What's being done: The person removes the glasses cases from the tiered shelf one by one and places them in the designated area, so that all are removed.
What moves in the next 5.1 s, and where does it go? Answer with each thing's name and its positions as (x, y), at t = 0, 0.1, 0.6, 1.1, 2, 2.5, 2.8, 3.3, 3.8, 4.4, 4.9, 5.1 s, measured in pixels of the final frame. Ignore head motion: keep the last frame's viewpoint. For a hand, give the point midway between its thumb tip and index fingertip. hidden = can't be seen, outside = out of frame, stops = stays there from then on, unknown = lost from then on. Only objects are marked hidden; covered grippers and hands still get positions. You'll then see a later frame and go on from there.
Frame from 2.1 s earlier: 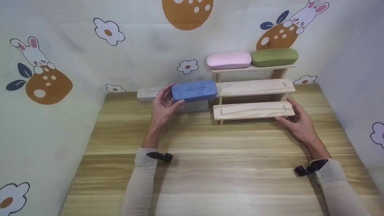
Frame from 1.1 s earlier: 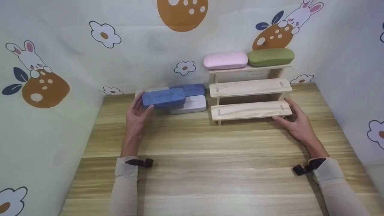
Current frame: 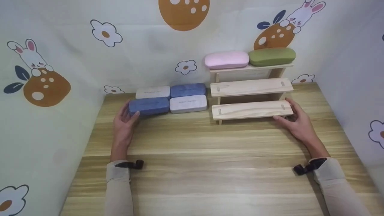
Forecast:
left hand: (132, 108) (132, 108) (132, 110) (132, 109) (135, 103) (155, 95) (169, 89) (192, 79) (204, 71) (207, 66) stops

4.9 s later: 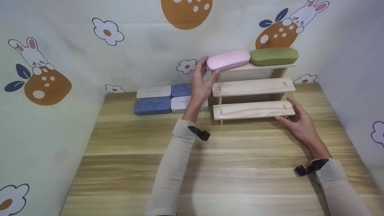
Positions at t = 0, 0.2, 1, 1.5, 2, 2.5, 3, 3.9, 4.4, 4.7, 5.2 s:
pink glasses case: (228, 60) (228, 61) (220, 74) (214, 83) (202, 90) (194, 98) (191, 109) (191, 116) stops
left hand: (211, 65) (211, 66) (201, 78) (194, 89) (183, 96) (175, 105) (174, 113) (176, 120) stops

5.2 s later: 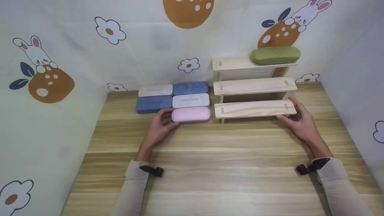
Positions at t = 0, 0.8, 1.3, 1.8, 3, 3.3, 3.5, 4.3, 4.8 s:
green glasses case: (275, 55) (275, 55) (275, 55) (275, 55) (275, 55) (275, 55) (276, 55) (274, 57) (263, 63)
left hand: (174, 118) (174, 108) (193, 96) (223, 83) (253, 60) (254, 58) (256, 58) (257, 61) (248, 65)

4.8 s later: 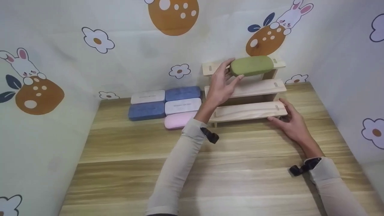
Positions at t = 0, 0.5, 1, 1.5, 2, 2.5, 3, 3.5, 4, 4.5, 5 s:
green glasses case: (252, 66) (227, 77) (200, 89) (185, 93) (176, 99) (165, 103) (157, 110) (151, 116) (145, 120) (144, 124) (145, 125)
left hand: (236, 69) (210, 80) (183, 94) (168, 99) (159, 105) (149, 112) (140, 115) (133, 120) (126, 124) (126, 127) (127, 127)

